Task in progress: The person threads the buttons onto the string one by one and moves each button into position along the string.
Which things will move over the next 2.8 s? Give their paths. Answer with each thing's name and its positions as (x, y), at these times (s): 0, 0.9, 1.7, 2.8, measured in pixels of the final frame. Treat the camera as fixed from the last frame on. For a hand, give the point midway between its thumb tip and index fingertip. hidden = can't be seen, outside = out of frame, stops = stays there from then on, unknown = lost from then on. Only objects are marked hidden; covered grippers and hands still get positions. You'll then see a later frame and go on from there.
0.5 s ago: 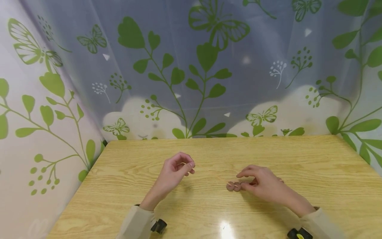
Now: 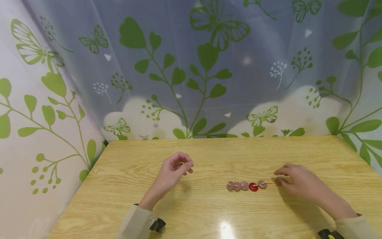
string threaded with buttons: (245, 186) (239, 184) (222, 163) (222, 161)
left hand: (192, 161) (182, 156) (164, 150) (172, 160)
right hand: (271, 176) (274, 168) (258, 159) (263, 163)

